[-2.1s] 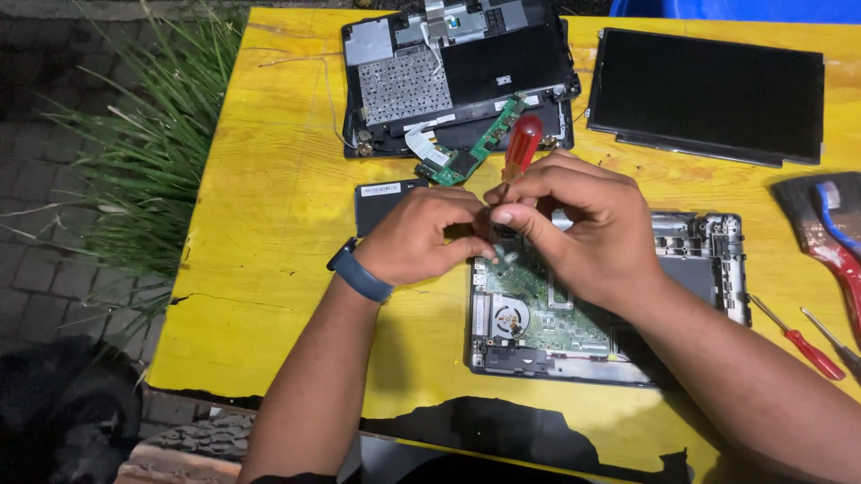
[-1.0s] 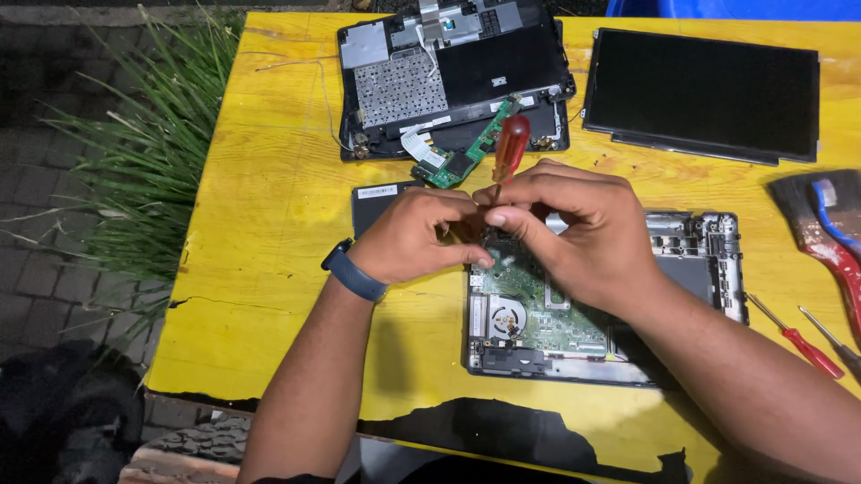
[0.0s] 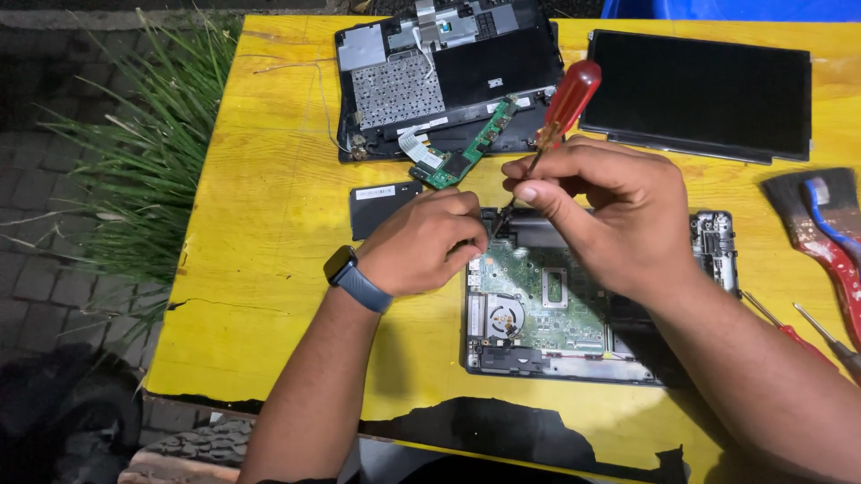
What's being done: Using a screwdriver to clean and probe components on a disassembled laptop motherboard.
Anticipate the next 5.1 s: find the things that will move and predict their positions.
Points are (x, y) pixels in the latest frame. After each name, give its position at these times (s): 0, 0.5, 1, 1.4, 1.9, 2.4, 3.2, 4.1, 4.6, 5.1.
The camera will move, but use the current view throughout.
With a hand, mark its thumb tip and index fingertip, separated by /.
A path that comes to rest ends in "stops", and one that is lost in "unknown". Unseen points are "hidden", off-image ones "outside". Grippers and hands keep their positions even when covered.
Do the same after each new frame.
long screwdriver with translucent red handle: (548, 137) (551, 134) (557, 134) (558, 132) (611, 103) (629, 93) (615, 99) (603, 107) (601, 108) (544, 134)
left hand: (480, 248)/(480, 251) (479, 248)/(471, 257) (478, 256)/(470, 257) (467, 245)/(472, 254) (471, 244)/(498, 246) (477, 256)/(492, 252) (465, 239)/(492, 246) (458, 245)/(464, 263) (457, 250)/(470, 256) (464, 245)/(460, 253)
right hand: (517, 192)/(520, 180) (522, 186)/(523, 171) (527, 186)/(528, 172) (527, 186)/(530, 174) (563, 157)/(567, 152) (571, 153)/(581, 152) (564, 153)/(570, 153) (557, 165)/(559, 153) (555, 166)/(557, 154) (518, 193)/(521, 185)

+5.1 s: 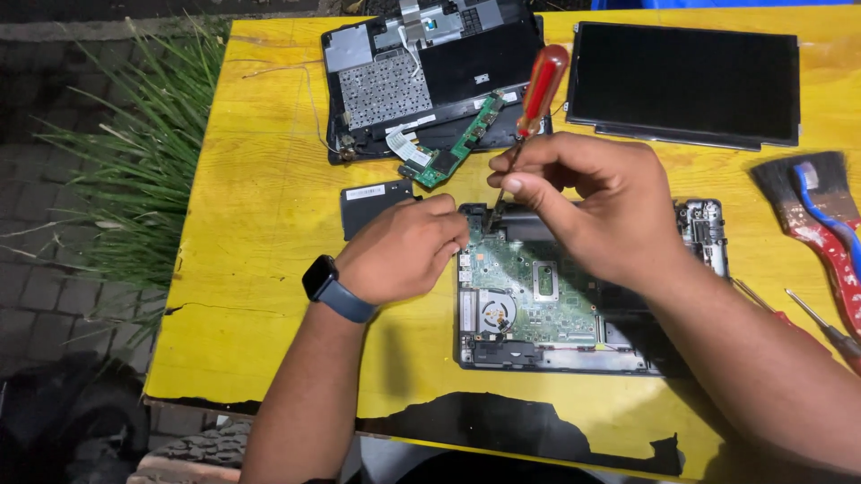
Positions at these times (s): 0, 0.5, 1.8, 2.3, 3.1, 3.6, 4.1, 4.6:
long screwdriver with translucent red handle: (526, 128) (560, 109) (565, 106) (558, 111) (517, 164) (515, 184) (495, 200) (473, 235)
left hand: (456, 241)/(453, 249) (460, 250)/(457, 261) (477, 209)/(477, 211) (484, 200)/(486, 203) (493, 260)/(503, 257) (478, 275)/(482, 275) (472, 275)/(470, 276) (467, 280)/(467, 280)
right hand: (503, 188)/(506, 179) (522, 169)/(534, 168) (526, 167)/(535, 166) (520, 177)/(527, 171) (500, 217)/(503, 206) (491, 241)/(497, 230) (475, 252)/(482, 238) (465, 272)/(471, 264)

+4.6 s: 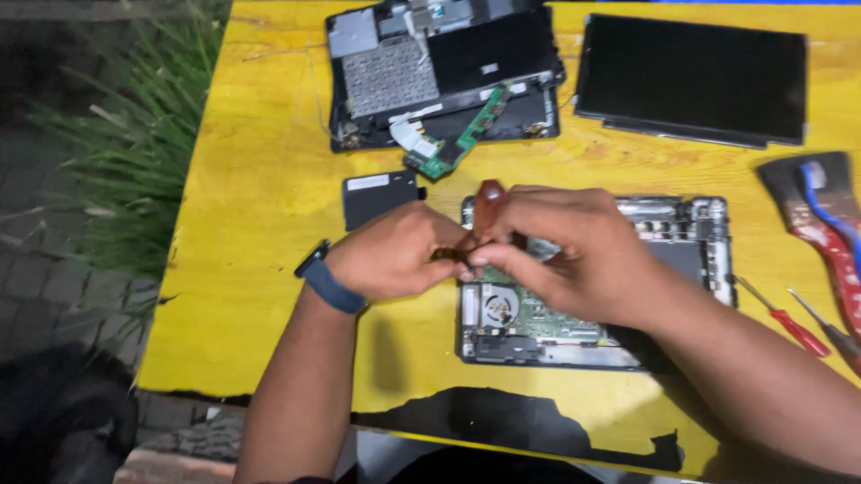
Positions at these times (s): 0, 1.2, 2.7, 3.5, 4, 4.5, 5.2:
long screwdriver with translucent red handle: (482, 226) (459, 245) (470, 231) (490, 227) (488, 218) (517, 187) (523, 176)
left hand: (470, 273)/(470, 274) (469, 273)/(474, 287) (473, 284)/(443, 288) (480, 277)/(467, 273) (483, 287)/(473, 271) (464, 270)/(481, 272) (458, 270)/(472, 265)
right hand: (473, 264)/(479, 255) (494, 252)/(497, 272) (480, 256)/(482, 250) (470, 249)/(470, 248) (479, 254)/(475, 235) (495, 238)/(503, 220) (500, 229)/(511, 214)

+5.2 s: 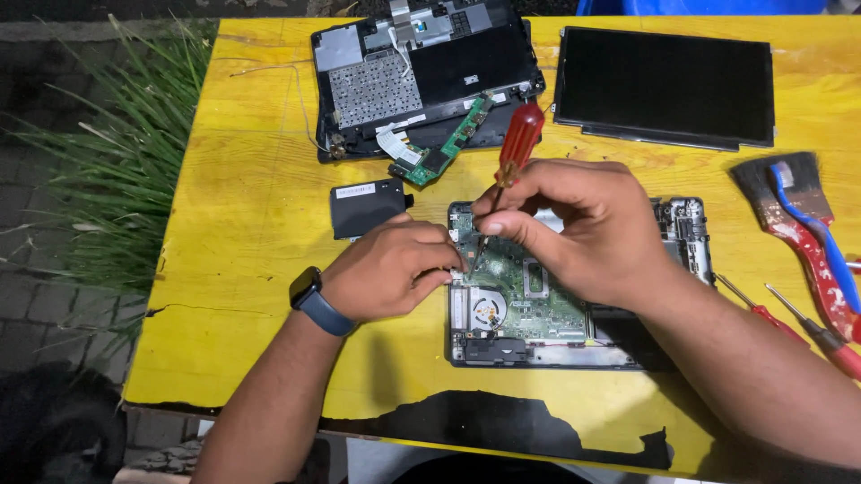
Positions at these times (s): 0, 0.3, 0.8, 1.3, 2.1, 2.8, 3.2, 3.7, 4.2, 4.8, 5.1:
long screwdriver with translucent red handle: (506, 177) (483, 202) (474, 214) (483, 206) (476, 218) (513, 199) (525, 187) (525, 173) (522, 168) (525, 173) (596, 138)
left hand: (449, 274)/(462, 269) (457, 278)/(460, 276) (459, 277)/(461, 279) (460, 278)/(462, 280) (462, 283)/(459, 274) (466, 282)/(468, 269) (460, 272)/(462, 274) (470, 276)/(465, 275) (475, 245)/(474, 243) (468, 238)/(469, 236) (465, 233)/(467, 235)
right hand: (486, 230)/(496, 215) (468, 246)/(466, 230) (461, 248)/(462, 236) (467, 248)/(466, 228) (462, 255)/(452, 227) (481, 247)/(479, 216) (489, 236)/(490, 217) (493, 228)/(496, 214) (491, 226)/(485, 213) (493, 224)/(489, 215) (529, 200)/(534, 189)

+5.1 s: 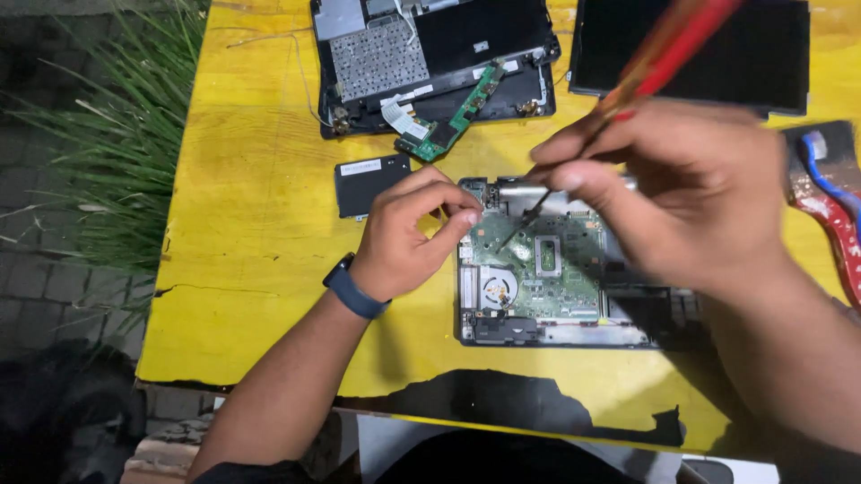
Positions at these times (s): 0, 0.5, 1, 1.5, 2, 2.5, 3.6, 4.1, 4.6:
long screwdriver with translucent red handle: (619, 102) (718, 193) outside (800, 207) outside (838, 231) (772, 276) (745, 309) (753, 301)
left hand: (473, 209)/(475, 211) (493, 245)/(490, 249) (498, 252)/(512, 240) (493, 257)/(513, 254) (499, 261)/(513, 255) (503, 264)/(511, 257) (497, 262)/(505, 256) (497, 263)/(504, 257) (510, 264)/(521, 252)
right hand: (543, 172)/(548, 160) (628, 236)/(629, 224) (779, 212)/(763, 216) (692, 227)/(690, 220) (762, 207)/(760, 212) (739, 244)/(728, 243) (694, 292)/(682, 277) (669, 305)/(655, 307) (683, 307)/(652, 300)

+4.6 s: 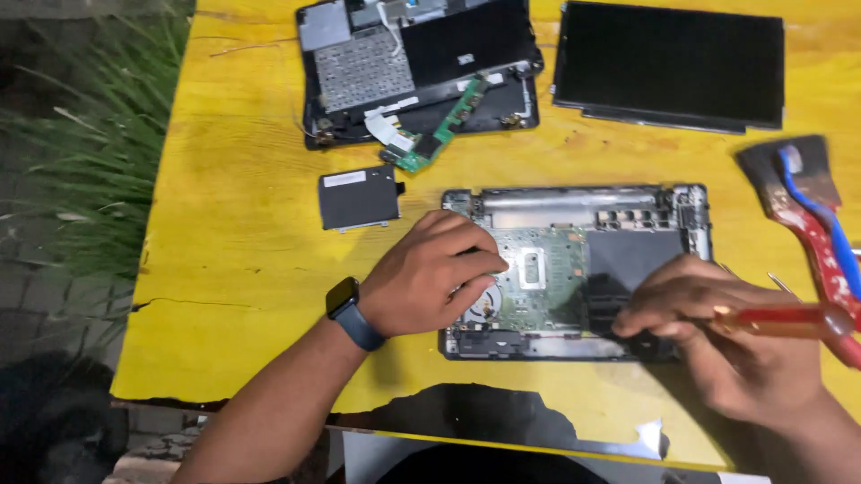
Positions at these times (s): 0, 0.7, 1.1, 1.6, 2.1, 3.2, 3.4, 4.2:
long screwdriver with translucent red handle: (727, 320) (688, 318) (694, 323) (699, 312) (703, 312) (730, 278) (733, 271) (776, 274)
left hand: (492, 280)/(504, 269) (566, 313)/(566, 326) (595, 326)/(581, 326) (575, 318)/(587, 319) (599, 327)/(591, 318) (604, 328)/(587, 308) (563, 304)/(572, 299) (579, 318)/(570, 315)
right hand: (660, 325)/(631, 317) (634, 336)/(639, 319) (637, 340)/(656, 321) (640, 330)/(646, 310) (650, 325)/(669, 311) (661, 305)/(666, 292) (675, 296)/(687, 286) (704, 298)/(713, 283)

